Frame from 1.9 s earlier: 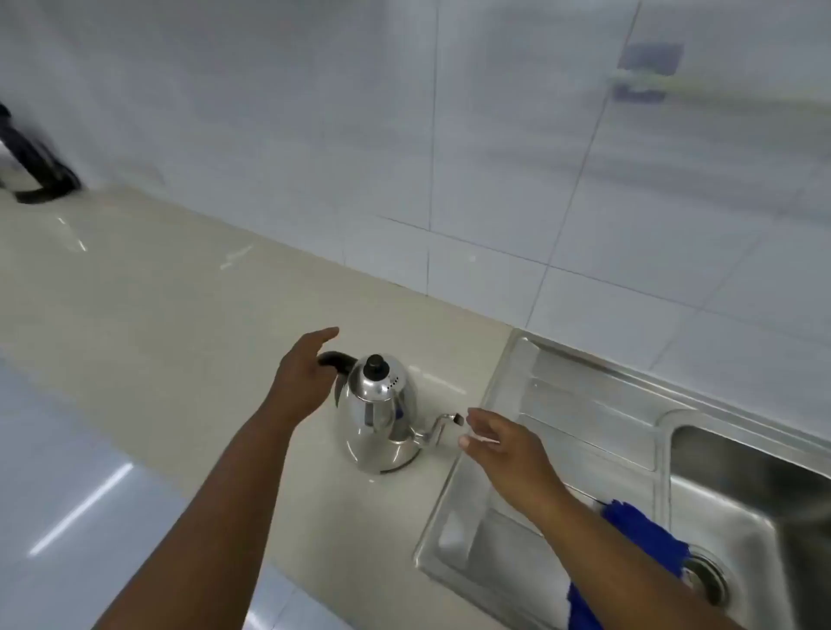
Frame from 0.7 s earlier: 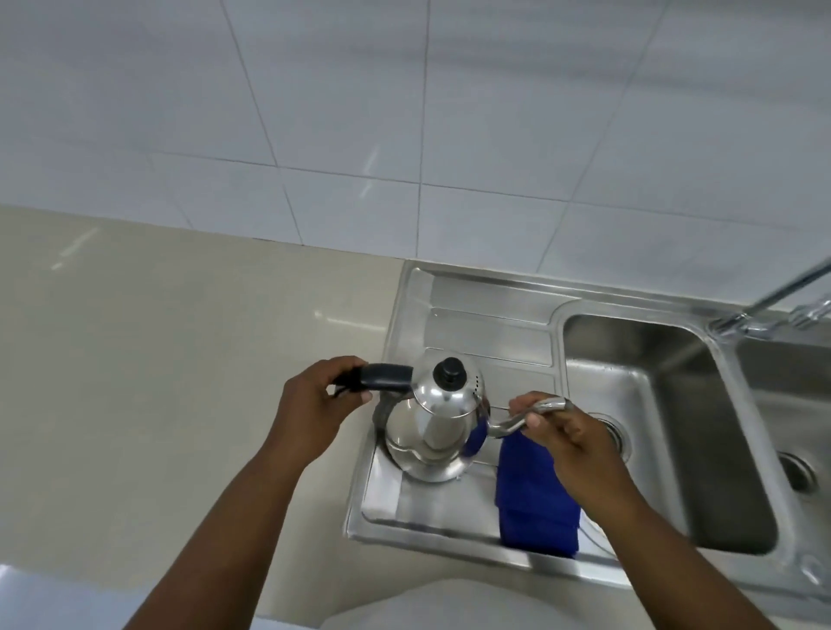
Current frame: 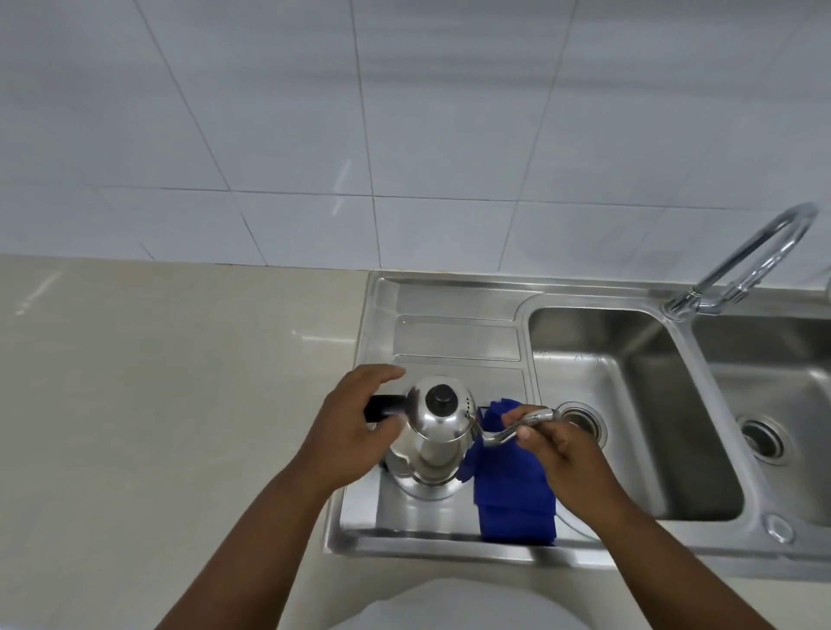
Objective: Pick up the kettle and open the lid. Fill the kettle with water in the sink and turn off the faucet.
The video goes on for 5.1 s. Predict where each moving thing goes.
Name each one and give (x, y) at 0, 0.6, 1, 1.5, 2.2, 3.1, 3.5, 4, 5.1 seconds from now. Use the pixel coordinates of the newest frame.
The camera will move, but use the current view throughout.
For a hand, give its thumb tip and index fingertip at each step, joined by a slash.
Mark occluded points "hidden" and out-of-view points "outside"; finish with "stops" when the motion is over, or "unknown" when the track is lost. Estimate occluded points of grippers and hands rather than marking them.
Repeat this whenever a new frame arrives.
steel gooseneck kettle: (432, 446) (445, 450) (432, 439) (435, 438) (435, 440) (643, 430) (720, 411) (695, 382) (677, 352)
steel kettle lid with black knob: (441, 405) (448, 400) (365, 382) (278, 469) (265, 464) stops
left hand: (403, 418)/(406, 373) (447, 395)/(448, 366) (354, 375)/(361, 359) (274, 475)/(267, 442) (363, 420)/(365, 406) (552, 404)/(553, 391) (628, 385)/(631, 371) (627, 360)/(633, 347) (618, 331)/(615, 317)
right hand: (520, 432)/(505, 421) (520, 431)/(505, 420) (520, 431)/(504, 421) (523, 431)/(505, 424) (521, 423)/(506, 414) (725, 416)/(721, 409) outside/(786, 390) outside/(819, 311) (786, 322)/(770, 312)

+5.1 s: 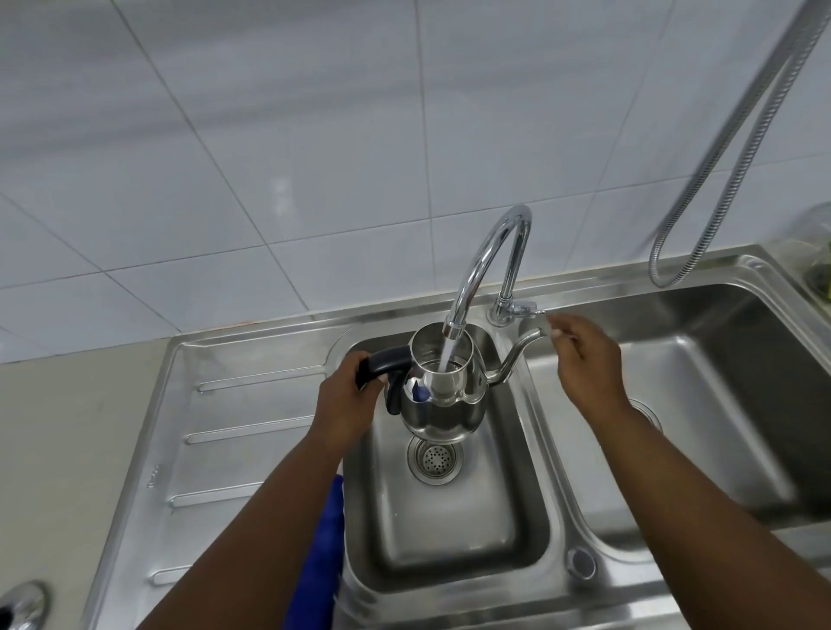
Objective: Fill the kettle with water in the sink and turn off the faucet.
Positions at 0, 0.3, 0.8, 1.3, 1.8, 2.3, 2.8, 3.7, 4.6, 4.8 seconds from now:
left hand: (380, 377)/(378, 360) (381, 374)/(377, 357) (374, 374)/(371, 360) (369, 377)/(364, 363) (368, 373)/(361, 360) (383, 373)/(377, 359) (396, 369)/(389, 357) (395, 371)/(387, 356) (383, 372)/(376, 360) (381, 371)/(376, 360)
right hand: (555, 332)/(543, 320) (517, 349)/(506, 343) (511, 344)/(500, 339) (504, 347)/(494, 336) (502, 342)/(492, 332) (516, 341)/(506, 339) (529, 339)/(518, 333) (548, 325)/(541, 307) (536, 302)/(532, 301) (532, 289)/(534, 295)

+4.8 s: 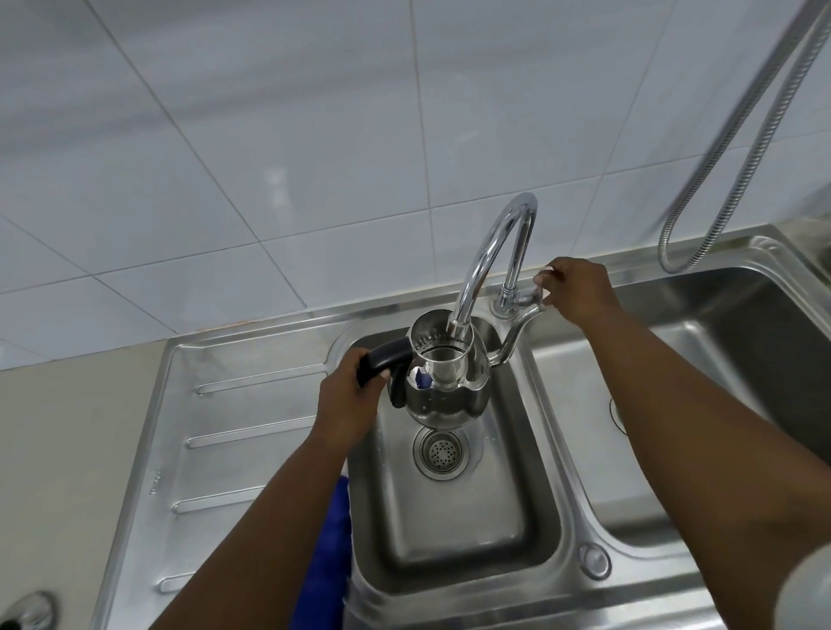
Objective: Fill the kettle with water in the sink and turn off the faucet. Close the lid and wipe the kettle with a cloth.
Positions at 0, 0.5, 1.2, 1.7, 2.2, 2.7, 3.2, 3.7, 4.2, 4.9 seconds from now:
steel gooseneck kettle: (447, 374) (430, 388) (317, 512) (142, 592) (116, 599) (125, 589) (157, 568) (154, 568) (147, 587) (155, 581)
steel kettle lid with black knob: (29, 613) (29, 613) (29, 613) (29, 613) (29, 613) (29, 613) (49, 612) (7, 549) (145, 529) (148, 527)
left hand: (383, 371)/(377, 360) (361, 387)/(358, 374) (233, 495)/(227, 475) (58, 579)/(50, 561) (50, 585)/(39, 570) (56, 583)/(51, 554) outside outside (81, 569)/(87, 538) (91, 565)/(95, 525)
right hand: (537, 280)/(539, 287) (526, 340)/(514, 325) (417, 460)/(406, 453) (251, 531)/(223, 532) (224, 545)/(185, 551) (230, 543)/(203, 542) (241, 541)/(232, 526) (241, 540)/(234, 519) (238, 542)/(218, 533) (232, 543)/(235, 519)

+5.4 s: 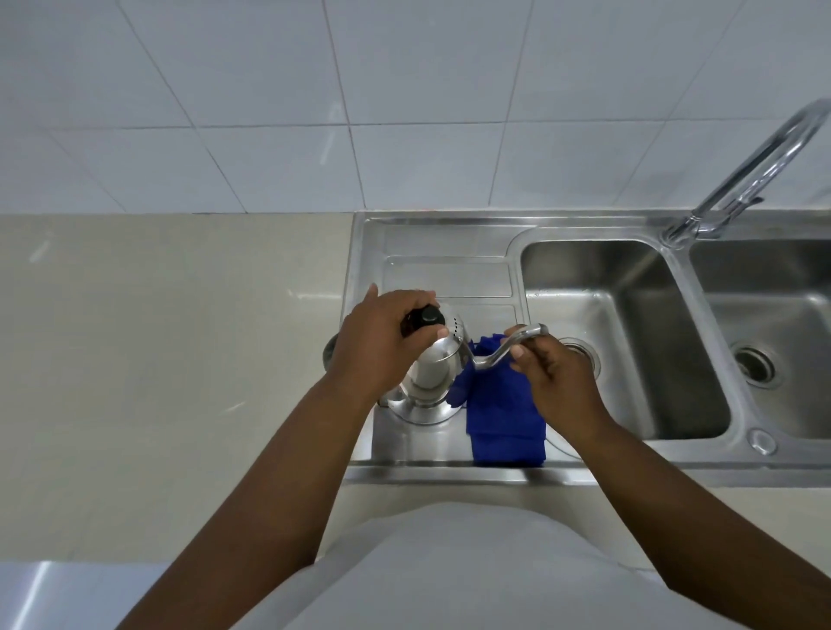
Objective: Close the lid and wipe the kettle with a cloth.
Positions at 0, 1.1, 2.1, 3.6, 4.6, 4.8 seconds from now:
steel gooseneck kettle: (431, 370) (435, 361) (434, 359) (437, 349) (417, 376) (447, 346)
steel kettle lid with black knob: (434, 325) (431, 323) (437, 322) (437, 310) (448, 305) (450, 304)
blue cloth: (504, 408) (502, 377) (467, 367) (462, 362) (458, 314) (474, 344)
left hand: (443, 323)/(435, 293) (440, 320)/(438, 291) (425, 300)/(435, 286) (415, 288)/(428, 287) (436, 284)/(445, 279) (453, 292)/(445, 271)
right hand: (514, 350)/(503, 336) (475, 412)/(502, 375) (476, 374)/(475, 329) (457, 380)/(479, 331) (447, 347)/(470, 302) (481, 343)/(484, 322)

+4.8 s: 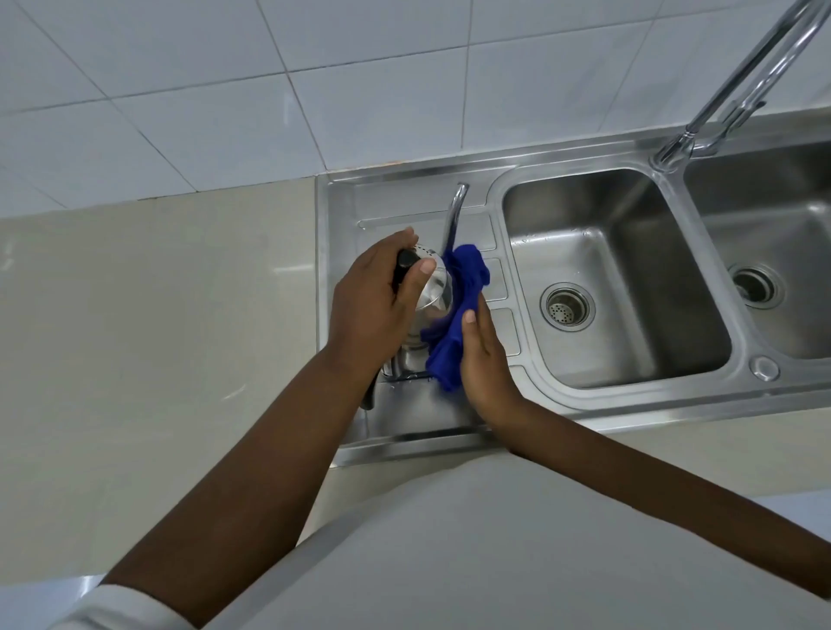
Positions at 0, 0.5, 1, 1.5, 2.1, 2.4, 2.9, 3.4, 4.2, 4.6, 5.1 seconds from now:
steel gooseneck kettle: (426, 318) (418, 321) (403, 359) (404, 340) (425, 349) (422, 329) (425, 333) (415, 323) (414, 317) (414, 318) (424, 323)
steel kettle lid with black knob: (422, 273) (425, 271) hidden hidden (415, 271) (417, 280) (411, 282) (399, 284) (398, 284) (397, 284) (414, 282)
blue cloth: (457, 309) (448, 271) (434, 271) (427, 266) (457, 300) (458, 294) (456, 304) (442, 293) (436, 283) (438, 289) (452, 298)
left hand: (424, 258)/(414, 235) (425, 252)/(426, 214) (416, 247)/(420, 230) (417, 245)/(422, 201) (432, 264)/(401, 219) (417, 256)/(405, 213) (423, 259)/(371, 217) (429, 270)/(397, 205) (428, 272)/(407, 214) (426, 269)/(405, 213) (423, 247)/(385, 214)
right hand: (463, 309)/(466, 284) (452, 288)/(456, 251) (436, 301)/(446, 253) (439, 268)/(434, 232) (422, 215)/(408, 262) (440, 213)/(418, 263) (459, 260)/(427, 292) (448, 278)/(428, 279) (443, 247)/(413, 272) (445, 266)/(419, 270) (461, 270)/(435, 263)

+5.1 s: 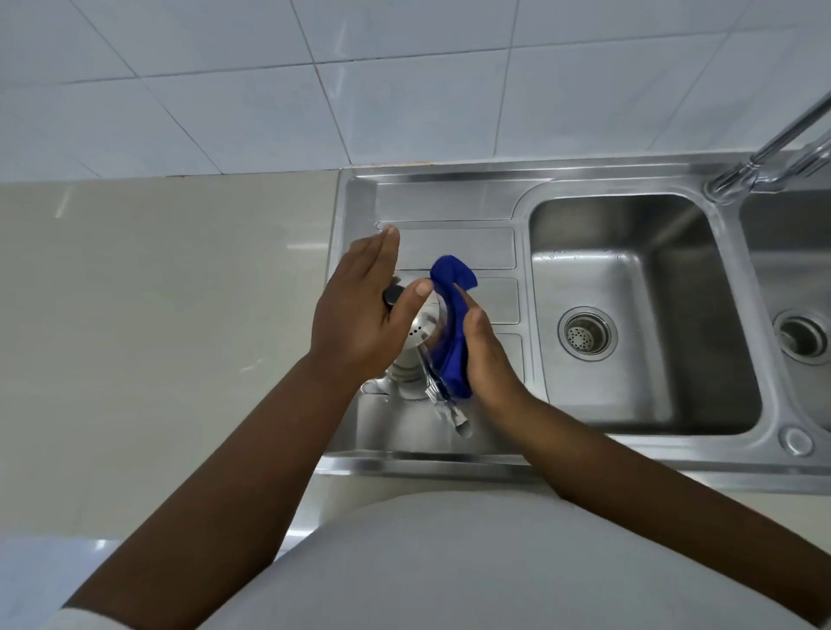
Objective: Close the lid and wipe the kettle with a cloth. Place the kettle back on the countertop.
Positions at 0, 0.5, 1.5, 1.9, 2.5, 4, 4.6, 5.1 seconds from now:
steel gooseneck kettle: (415, 353) (395, 360) (401, 348) (395, 344) (408, 341) (396, 335) (255, 289) (175, 303)
steel kettle lid with black knob: (410, 309) (398, 300) (413, 301) (401, 296) (399, 290) (403, 292) (238, 232) (147, 253)
blue cloth: (453, 325) (429, 337) (446, 332) (432, 322) (505, 362) (489, 411) stops
left hand: (421, 277)/(392, 231) (426, 290)/(430, 241) (425, 299)/(417, 237) (415, 290)/(393, 241) (408, 285)/(400, 228) (322, 326)/(321, 297) (168, 281)/(171, 261) (92, 295)/(94, 274)
right hand: (464, 300)/(442, 283) (424, 267)/(396, 274) (426, 354)/(465, 297) (408, 368)/(450, 305) (491, 406)/(496, 366) (497, 314)/(484, 296) (346, 254)/(325, 240) (242, 271)/(227, 264)

